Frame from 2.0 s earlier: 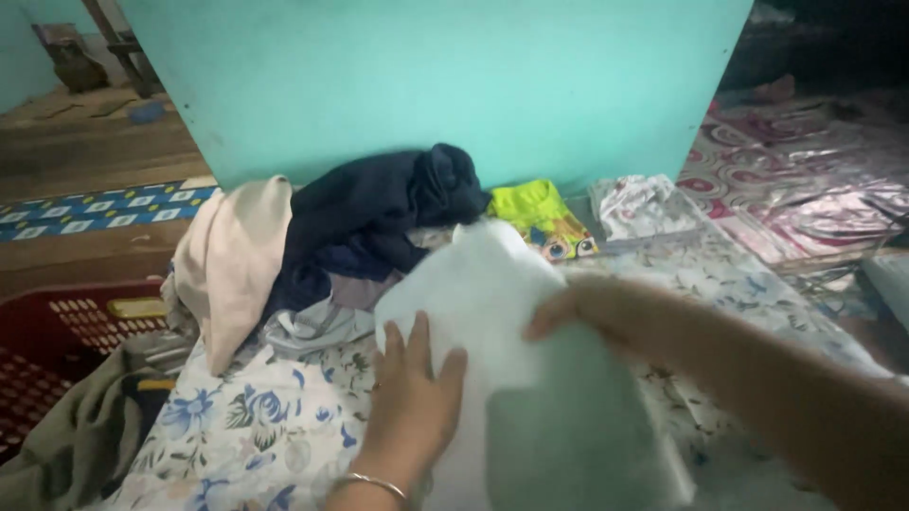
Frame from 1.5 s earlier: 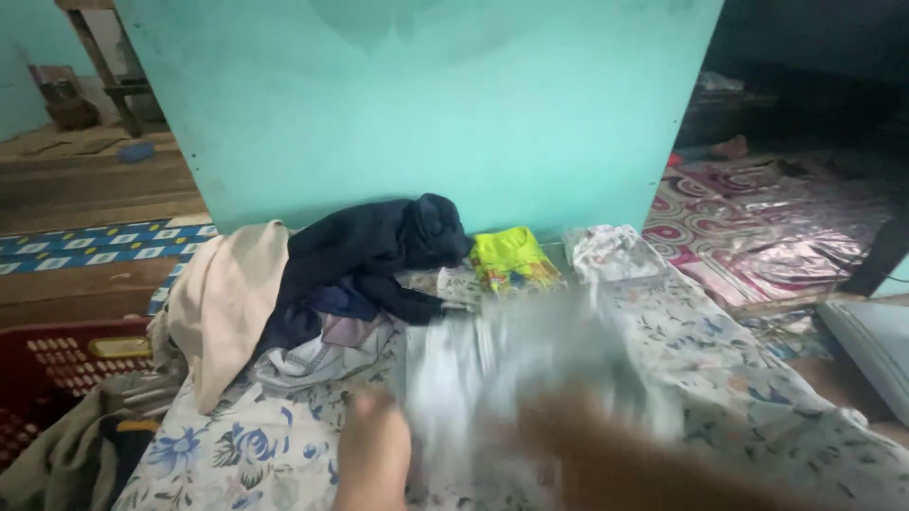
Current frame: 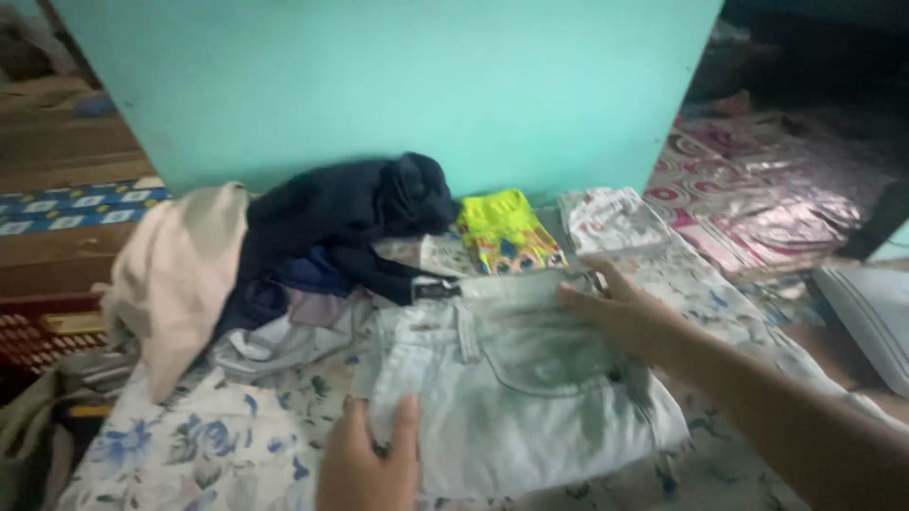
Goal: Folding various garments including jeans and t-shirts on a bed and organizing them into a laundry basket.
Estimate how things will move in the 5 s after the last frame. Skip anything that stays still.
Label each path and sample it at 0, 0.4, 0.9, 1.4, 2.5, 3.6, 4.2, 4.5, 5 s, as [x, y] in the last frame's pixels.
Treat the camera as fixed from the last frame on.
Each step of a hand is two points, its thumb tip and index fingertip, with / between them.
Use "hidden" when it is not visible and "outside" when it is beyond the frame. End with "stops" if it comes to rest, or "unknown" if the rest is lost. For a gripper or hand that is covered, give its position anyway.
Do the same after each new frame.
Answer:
light blue jeans: [518, 386] [512, 383] [497, 375] [523, 391] [515, 396] [526, 392] [536, 394] [522, 386] [531, 395]
left hand: [401, 395]/[368, 403] [369, 402]/[365, 407] [503, 400]/[473, 323] [458, 369]/[376, 315] [407, 408]/[368, 406] [509, 420]/[472, 342] [519, 426]/[486, 341] [434, 406]/[355, 369] [441, 392]/[420, 401]
right hand: [569, 294]/[574, 275] [558, 274]/[552, 289] [519, 364]/[520, 300] [582, 332]/[575, 308] [584, 295]/[581, 283] [544, 371]/[559, 300] [532, 376]/[540, 313] [593, 363]/[629, 317] [586, 358]/[593, 366]

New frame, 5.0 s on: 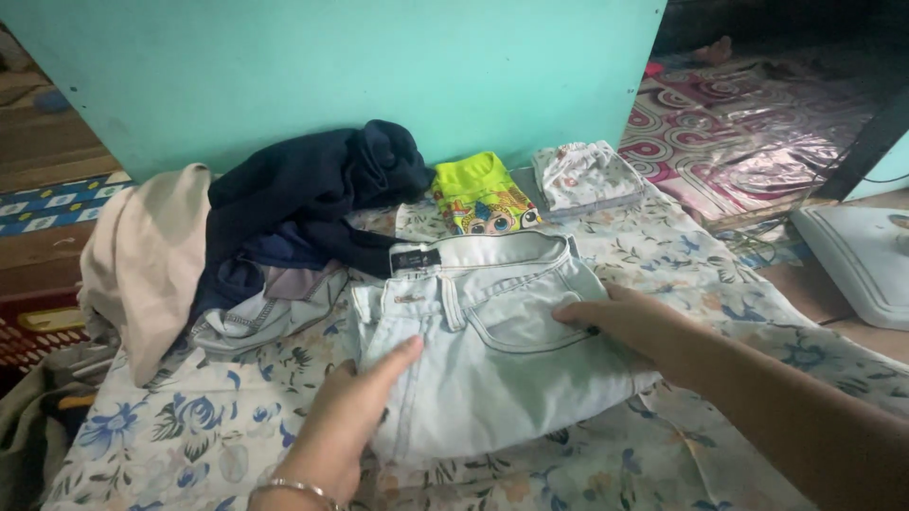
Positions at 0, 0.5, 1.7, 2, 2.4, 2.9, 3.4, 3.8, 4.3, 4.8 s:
light blue jeans: [497, 345] [518, 331] [691, 244] [702, 244] [702, 245] [705, 239] [612, 268] stops
navy excavator-print t-shirt: [267, 253] [267, 253] [267, 253] [267, 253] [267, 253] [267, 253] [267, 253] [267, 253] [258, 241] [236, 210]
light gray garment: [259, 322] [259, 322] [259, 322] [259, 322] [259, 322] [259, 322] [259, 322] [276, 327] [296, 298] [234, 327]
left hand: [415, 350]/[400, 362] [434, 328]/[421, 315] [650, 293]/[581, 251] [660, 286]/[600, 216] [662, 358]/[653, 260] [664, 390]/[642, 287] [449, 327]/[436, 290] [246, 354]/[225, 324] [237, 263]/[211, 285] [175, 162]/[198, 168]
right hand: [558, 310]/[569, 318] [607, 280]/[622, 291] [808, 243]/[817, 212] [787, 251]/[807, 207] [709, 325]/[675, 285] [712, 328]/[681, 280] [476, 244]/[481, 229] [321, 329]/[320, 305] [334, 282]/[331, 275] [221, 273]/[262, 198]

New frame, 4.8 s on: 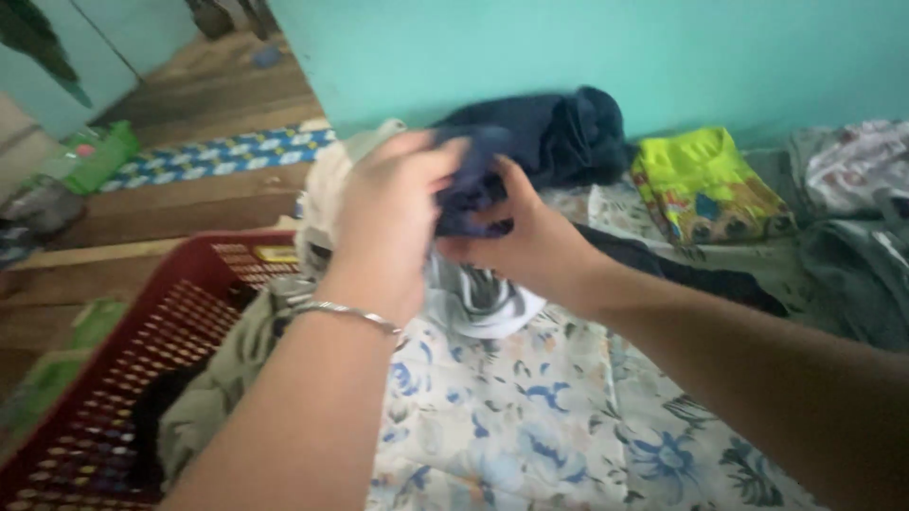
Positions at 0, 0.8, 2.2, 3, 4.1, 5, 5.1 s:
navy excavator-print t-shirt: [469, 185] [618, 239] [618, 324] [697, 354] [784, 309] [638, 181] [660, 271]
left hand: [454, 141]/[464, 145] [499, 195]/[475, 166] [749, 347]/[729, 357] [714, 264]/[730, 282] [730, 182]/[693, 164] [423, 145]/[425, 148] [469, 292]/[473, 298]
right hand: [457, 246]/[490, 172] outside/[891, 21] [769, 378]/[779, 344] [886, 349]/[851, 359] [893, 117]/[827, 89] outside outside

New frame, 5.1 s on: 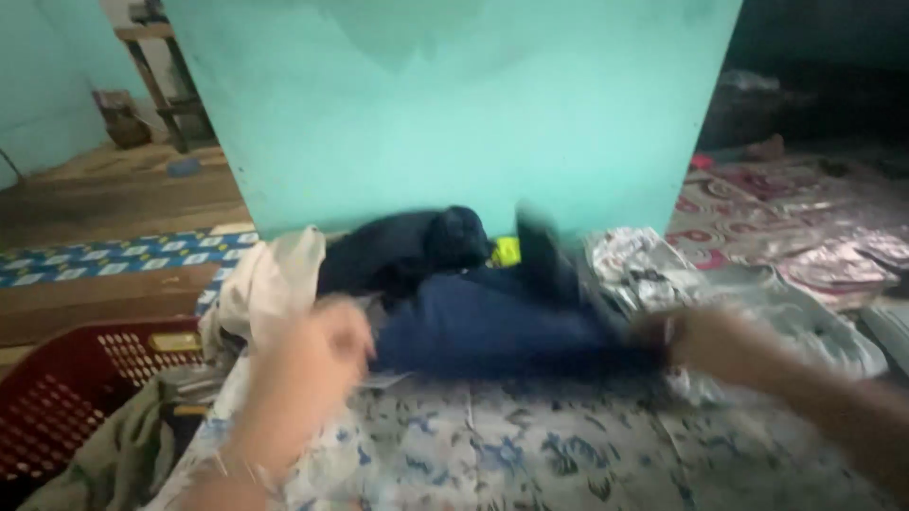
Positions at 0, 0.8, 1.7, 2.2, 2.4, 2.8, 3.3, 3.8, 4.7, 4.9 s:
navy excavator-print t-shirt: [497, 326] [356, 497] outside outside outside outside outside outside [184, 428] [174, 457]
left hand: [351, 338]/[354, 342] [148, 496]/outside outside outside outside outside outside outside outside outside
right hand: [667, 343]/[637, 324] [269, 431]/[284, 415] [91, 291]/[15, 305] outside outside outside outside outside [124, 473]/[81, 464] [142, 473]/[103, 461]

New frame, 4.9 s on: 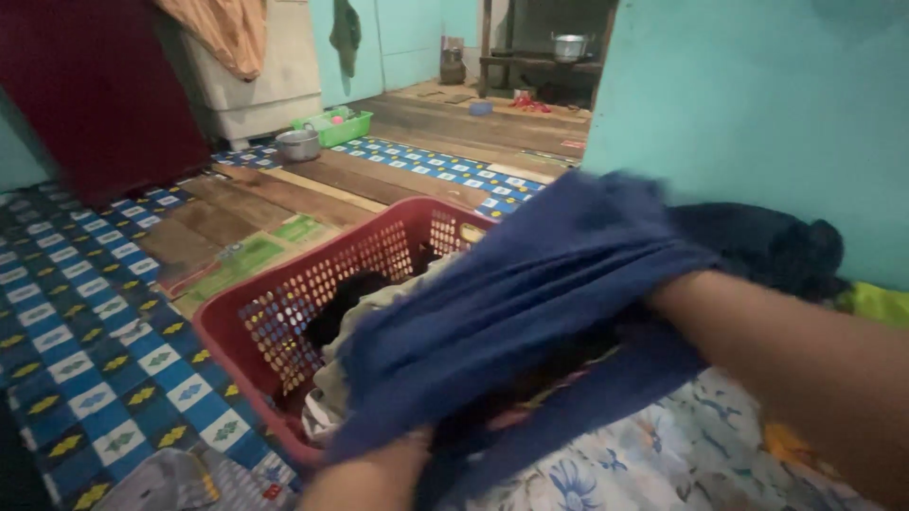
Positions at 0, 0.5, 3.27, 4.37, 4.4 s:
navy excavator-print t-shirt: [518, 319] [354, 381] [828, 409] stops
left hand: [273, 377]/[276, 363] [297, 358]/[305, 341] [693, 405]/[666, 380] [760, 486]/[756, 462] [806, 487]/[806, 449]
right hand: [520, 316]/[490, 295] [449, 297]/[452, 321] unknown

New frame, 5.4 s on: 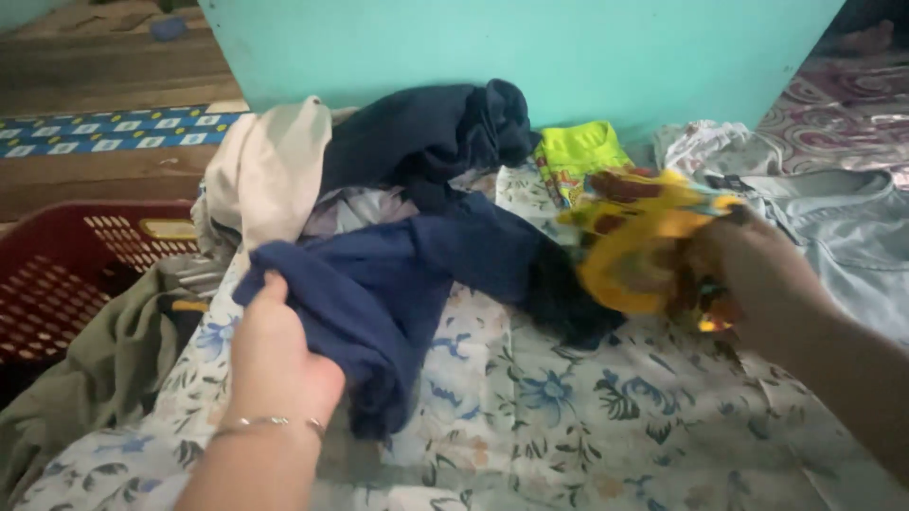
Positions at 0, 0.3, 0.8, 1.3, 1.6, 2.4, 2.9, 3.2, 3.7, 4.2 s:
navy excavator-print t-shirt: [391, 291] [384, 303] [527, 338] [562, 373] [576, 378] [532, 372] [477, 357] [480, 344] [469, 369] [464, 383]
yellow car-print garment: [653, 241] [620, 270] [486, 9] [344, 131] stops
dark navy hoodie: [426, 139] [426, 139] [420, 135] [424, 170] stops
left hand: [275, 265]/[308, 250] [302, 292]/[331, 286] [639, 358]/[626, 348] [453, 317]/[438, 272] [426, 356]/[399, 347] [452, 326]/[436, 317] [360, 333]/[330, 318] [330, 309]/[337, 288] [299, 394]/[293, 380] [318, 389]/[303, 395]
right hand: [675, 237]/[672, 228] [545, 328]/[554, 235] [502, 29]/[494, 8] [574, 291]/[579, 248] [609, 332]/[629, 324] [690, 316]/[668, 282] [674, 274]/[659, 277] [688, 265]/[657, 277] [692, 252]/[680, 273] [654, 304]/[662, 282]

